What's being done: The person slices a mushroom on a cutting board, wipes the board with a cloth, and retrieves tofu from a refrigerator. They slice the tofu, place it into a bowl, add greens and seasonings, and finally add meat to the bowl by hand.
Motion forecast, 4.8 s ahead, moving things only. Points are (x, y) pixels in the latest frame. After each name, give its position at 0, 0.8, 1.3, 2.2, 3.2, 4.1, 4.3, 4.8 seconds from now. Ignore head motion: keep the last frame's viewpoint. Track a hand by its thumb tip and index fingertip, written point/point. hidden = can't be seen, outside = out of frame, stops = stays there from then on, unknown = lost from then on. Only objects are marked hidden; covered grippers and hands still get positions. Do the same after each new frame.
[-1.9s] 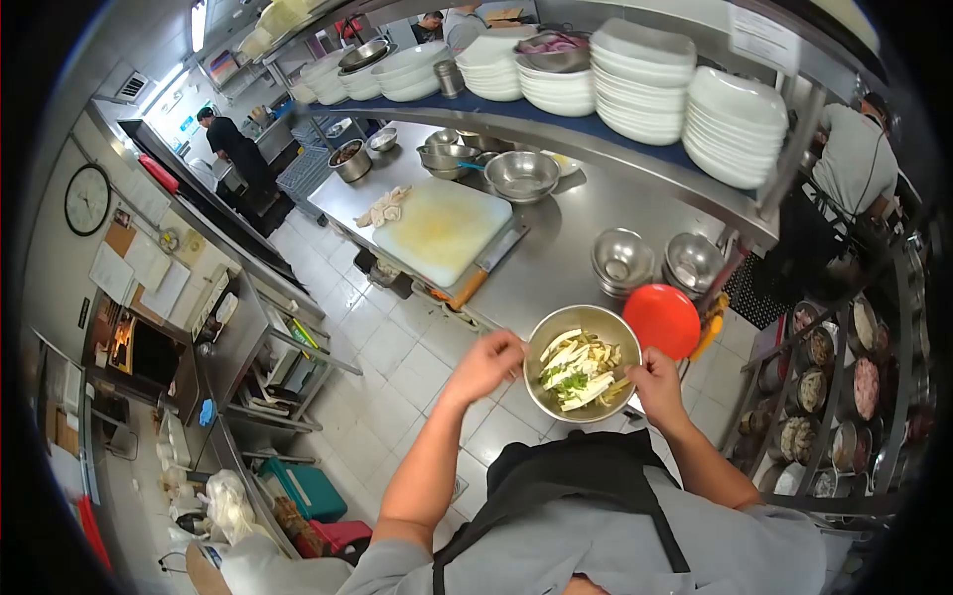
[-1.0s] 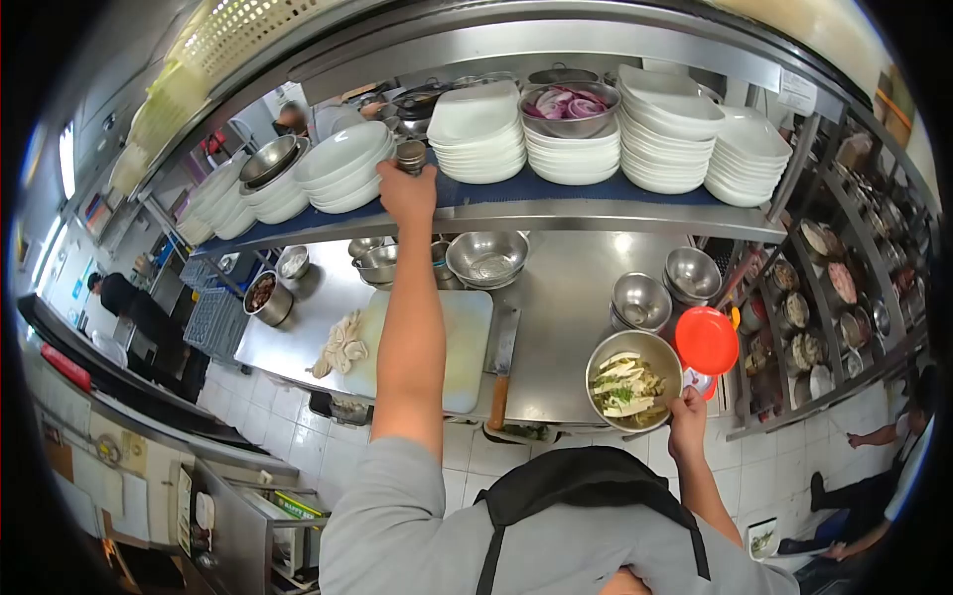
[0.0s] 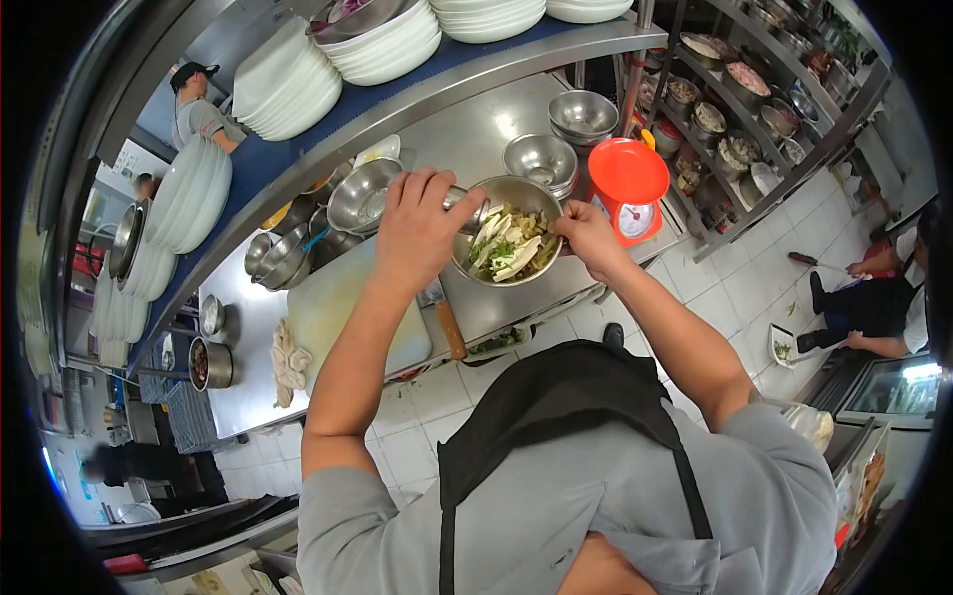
steel bowl of sliced tofu and greens: (506, 232) (500, 239) (513, 248) (786, 278) (838, 218) (848, 166) (870, 156) (856, 133)
metal seasoning shaker: (465, 208) (471, 212) (408, 227) hidden hidden hidden hidden hidden
left hand: (452, 219)/(482, 200) (449, 229)/(476, 196) (414, 221)/(400, 198) (660, 187)/(659, 178) (830, 213)/(828, 212) (843, 161)/(841, 160) (864, 152)/(863, 151) (853, 130)/(852, 129)
right hand: (550, 221)/(560, 228) (543, 228)/(551, 231) (562, 241)/(573, 244) (797, 306)/(803, 315) (785, 400)/(782, 400) (889, 328)/(886, 329) (869, 278)/(867, 278) (883, 200)/(882, 202)

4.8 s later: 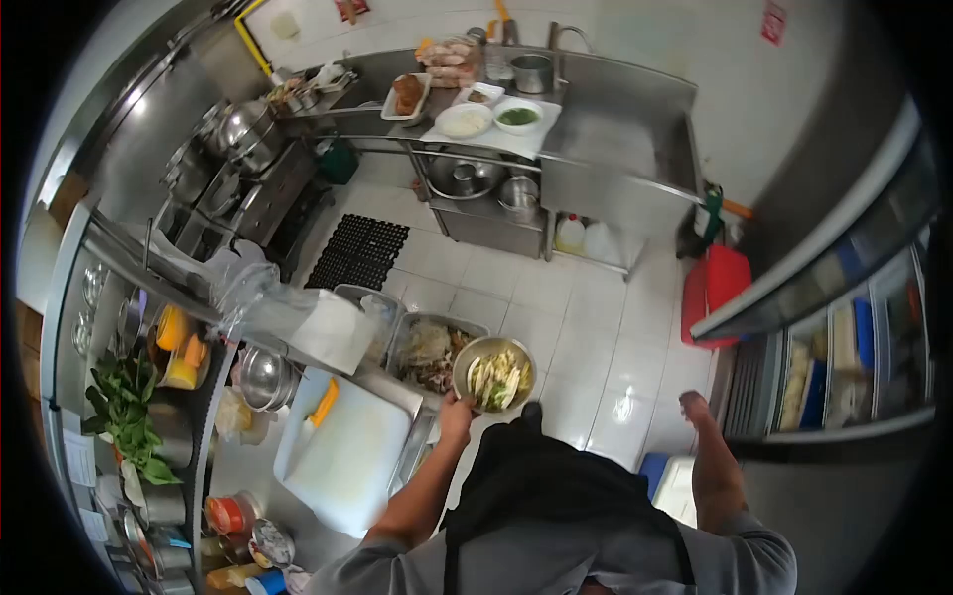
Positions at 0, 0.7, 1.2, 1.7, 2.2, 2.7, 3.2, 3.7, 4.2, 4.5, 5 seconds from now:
steel bowl of sliced tofu and greens: (494, 373) (386, 224) (368, 253) (304, 168) (260, 171) (246, 161) (268, 124) (281, 110) (287, 102) stops
handful of raw red meat slices: hidden hidden hidden hidden hidden hidden hidden (300, 90) (281, 75) (279, 96) (277, 96)
left hand: (473, 399)/(472, 392) (385, 246)/(382, 247) (372, 269)/(369, 273) (297, 179)/(297, 179) (252, 177)/(252, 177) (238, 168)/(238, 168) (259, 133)/(258, 134) (273, 119)/(272, 120) (280, 112)/(279, 113) stops
right hand: (680, 379)/(678, 379) (552, 167)/(551, 165) (383, 157)/(378, 163) (313, 117)/(315, 117) (298, 89)/(299, 88) (304, 97)/(306, 97) (304, 97)/(307, 97) (299, 88)/(299, 88) (281, 75)/(280, 75) (284, 87)/(283, 87) (279, 91)/(278, 93)

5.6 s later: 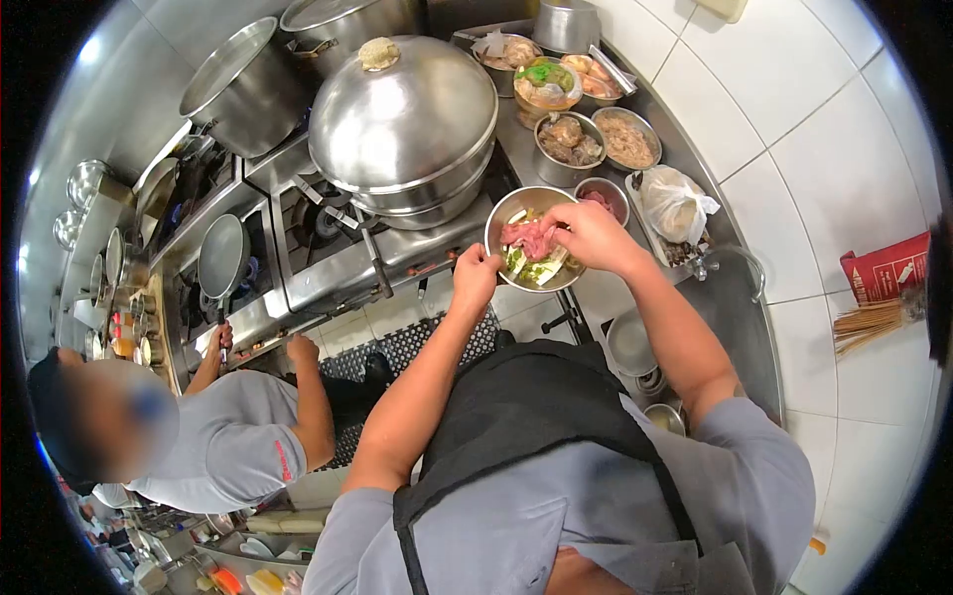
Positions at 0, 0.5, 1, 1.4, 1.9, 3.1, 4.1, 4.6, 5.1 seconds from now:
steel bowl of sliced tofu and greens: (536, 239) (495, 270) (381, 483) outside (312, 591) hidden hidden hidden hidden
handful of raw red meat slices: (529, 237) (488, 274) (382, 490) outside (316, 594) hidden hidden hidden hidden
small steel tin of raw red meat: (602, 202) (602, 202) (602, 202) (602, 202) hidden (603, 251) (612, 274) (611, 275) (624, 250)
left hand: (499, 261)/(497, 262) (471, 297)/(471, 289) (396, 507)/(393, 505) outside (322, 583)/(321, 585) (589, 238)/(588, 217) (626, 147)/(622, 146) (603, 148)/(604, 145) (656, 151)/(648, 147)
right hand: (554, 235)/(549, 230) (519, 243)/(506, 223) (472, 304)/(470, 301) (431, 351)/(434, 349) (465, 358)/(475, 362) (620, 266)/(622, 275) (623, 292)/(616, 307) (628, 290)/(622, 304) (684, 288)/(680, 296)

